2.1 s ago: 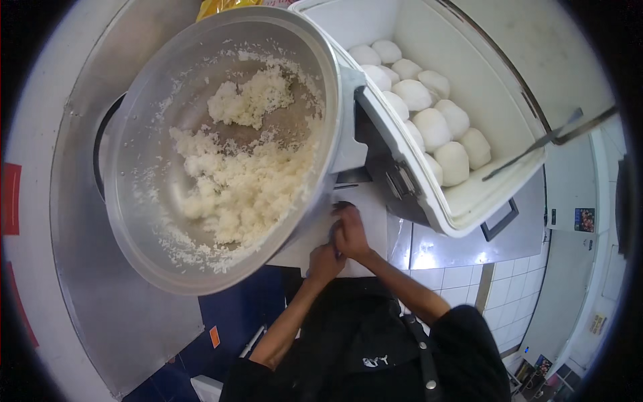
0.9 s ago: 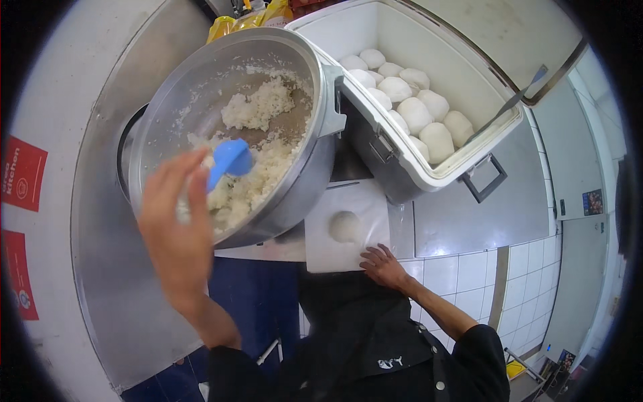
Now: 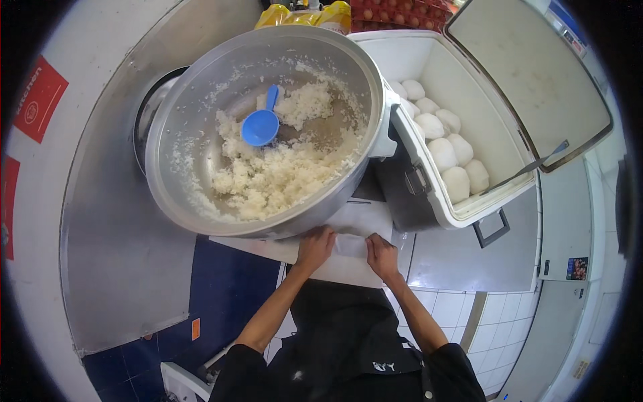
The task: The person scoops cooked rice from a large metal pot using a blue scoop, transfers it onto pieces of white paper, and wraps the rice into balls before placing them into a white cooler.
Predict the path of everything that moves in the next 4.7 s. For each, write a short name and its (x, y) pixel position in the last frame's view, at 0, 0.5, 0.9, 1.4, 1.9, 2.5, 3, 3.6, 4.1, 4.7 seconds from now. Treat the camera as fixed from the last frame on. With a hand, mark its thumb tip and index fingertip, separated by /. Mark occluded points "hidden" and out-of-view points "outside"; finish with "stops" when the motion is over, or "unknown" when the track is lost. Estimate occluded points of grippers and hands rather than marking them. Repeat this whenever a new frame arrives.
white wrapping paper sheet: (350, 241) (356, 242) (358, 245) (351, 245) (358, 244) (365, 219) (359, 238) (357, 237) (354, 240) (347, 239)
left hand: (334, 239)/(329, 237) (347, 253)/(346, 246) (354, 254)/(350, 253) (336, 238)/(336, 237) (347, 246)/(345, 237) (364, 243)/(359, 219) (352, 208)/(359, 200) (337, 230)/(337, 227) (345, 249)/(347, 244) (342, 242)/(341, 235)
right hand: (369, 243)/(370, 243) (362, 242)/(364, 237) (348, 278)/(349, 277) (357, 257)/(349, 261) (362, 239)/(381, 231) (367, 219)/(378, 205) (376, 245)/(373, 240) (376, 243)/(374, 240) (361, 243)/(360, 231) (361, 239)/(354, 230)

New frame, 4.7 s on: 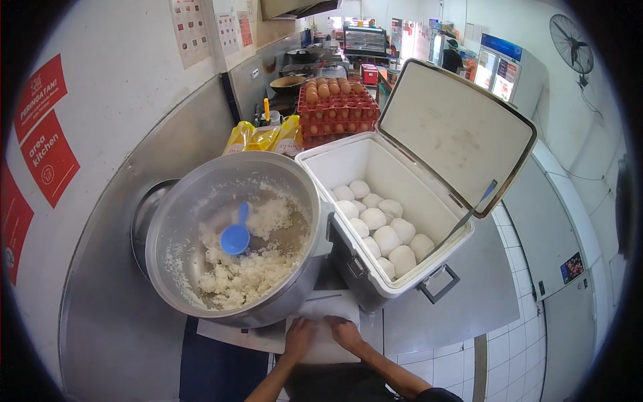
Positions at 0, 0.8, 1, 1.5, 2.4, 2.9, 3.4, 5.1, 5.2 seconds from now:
white wrapping paper sheet: (320, 327) (318, 327) (317, 327) (319, 331) (320, 327) (320, 331) (321, 334) (363, 176) (360, 179)
left hand: (316, 330)/(315, 324) (300, 326)/(300, 318) (299, 327)/(300, 322) (302, 343)/(304, 338) (311, 329)/(304, 317) (308, 335)/(308, 331) (322, 347)/(313, 332) (316, 344)/(312, 324) (311, 347)/(305, 328)
right hand: (333, 325)/(326, 318) (334, 340)/(325, 330) (336, 340)/(330, 331) (339, 341)/(334, 336) (333, 330)/(337, 311) (333, 331)/(336, 328) (329, 340)/(333, 330) (352, 177)/(366, 177) (350, 179)/(365, 179)

